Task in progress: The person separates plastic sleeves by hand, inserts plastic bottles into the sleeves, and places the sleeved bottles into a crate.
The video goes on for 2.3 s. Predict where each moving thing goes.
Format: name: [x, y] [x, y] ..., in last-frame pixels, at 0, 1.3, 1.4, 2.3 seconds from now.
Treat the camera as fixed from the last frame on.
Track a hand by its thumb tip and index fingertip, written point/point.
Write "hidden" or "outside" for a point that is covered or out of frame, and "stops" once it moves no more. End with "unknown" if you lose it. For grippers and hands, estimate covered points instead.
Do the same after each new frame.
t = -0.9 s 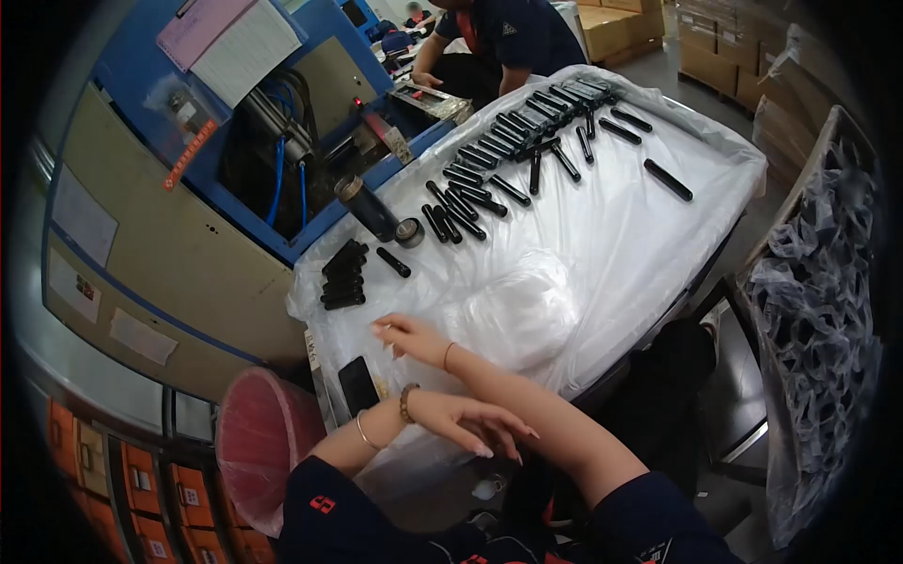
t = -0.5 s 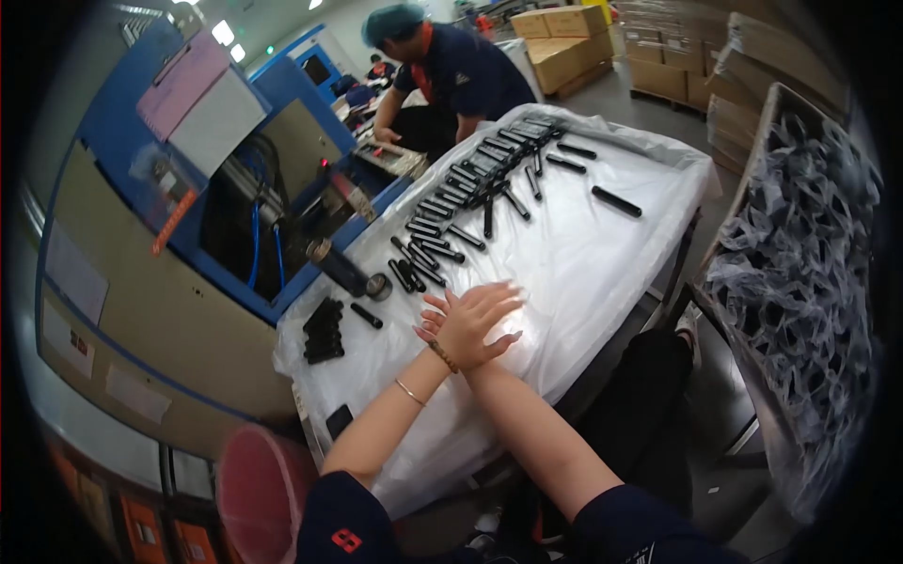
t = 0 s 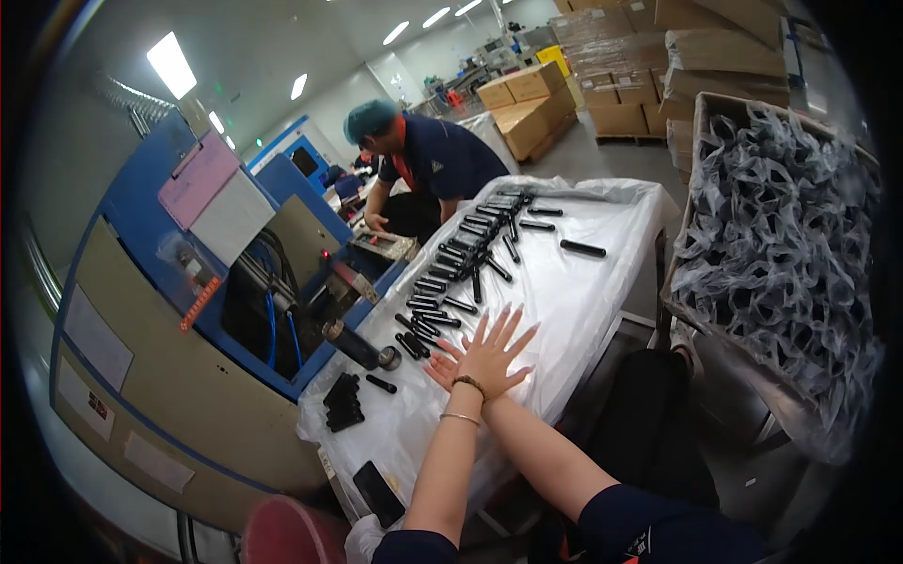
left hand: [530, 369]/[536, 323] [558, 344]/[516, 320] [561, 337]/[523, 321] [603, 302]/[598, 261]
right hand: [470, 340]/[442, 337] [537, 325]/[501, 310] [549, 328]/[512, 315] [583, 318]/[560, 299]

